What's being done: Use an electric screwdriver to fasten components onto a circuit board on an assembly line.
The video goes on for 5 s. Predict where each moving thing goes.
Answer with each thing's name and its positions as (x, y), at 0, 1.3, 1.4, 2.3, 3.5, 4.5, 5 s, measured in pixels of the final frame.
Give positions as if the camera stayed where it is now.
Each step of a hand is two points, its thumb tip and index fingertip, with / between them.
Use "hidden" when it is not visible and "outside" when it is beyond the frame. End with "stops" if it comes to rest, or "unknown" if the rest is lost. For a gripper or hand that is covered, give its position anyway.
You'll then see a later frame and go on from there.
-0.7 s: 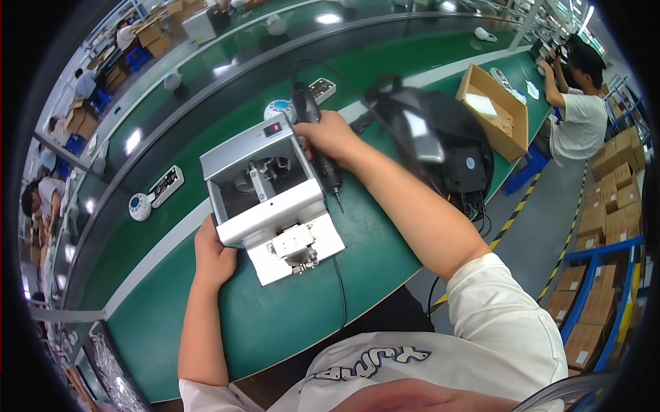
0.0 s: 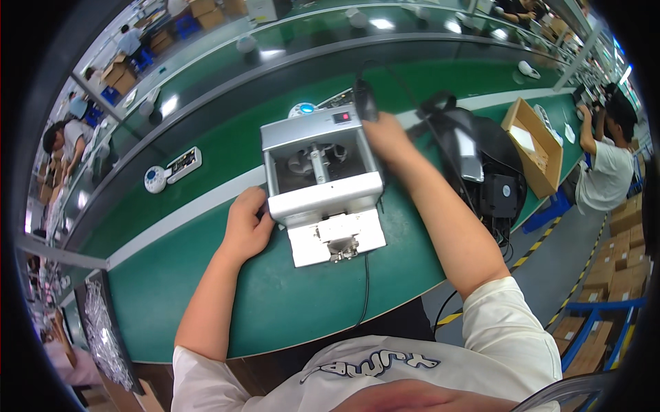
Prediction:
black electric screwdriver: (372, 126) (396, 108) (402, 108) hidden hidden hidden hidden
left hand: (268, 212)/(270, 204) (273, 212)/(276, 205) (275, 208)/(278, 203) (281, 200)/(285, 191) (285, 197)/(288, 184) (296, 176)/(301, 166) (218, 307)/(228, 299)
right hand: (352, 122)/(360, 130) (380, 93)/(389, 119) (387, 94)/(393, 120) (400, 108)/(397, 106) (401, 104)/(396, 97) (378, 347)/(405, 346) (337, 299)/(333, 280)

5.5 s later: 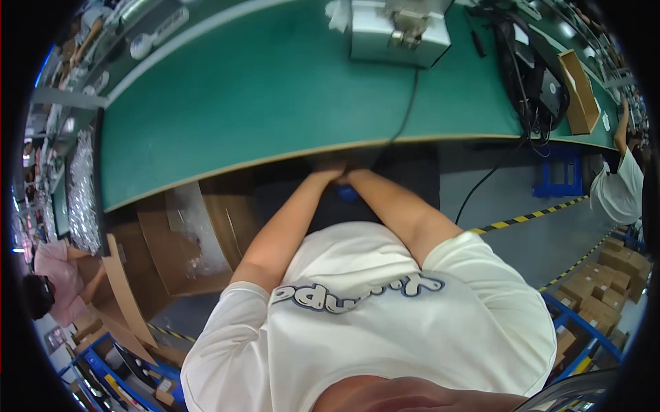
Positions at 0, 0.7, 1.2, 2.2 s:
left hand: (354, 151)/(348, 148) (344, 154)/(342, 142) (338, 158)/(337, 147) (340, 175)/(333, 161)
right hand: (322, 170)/(324, 152) (323, 177)/(320, 167) (329, 176)/(327, 164) (357, 172)/(350, 166)

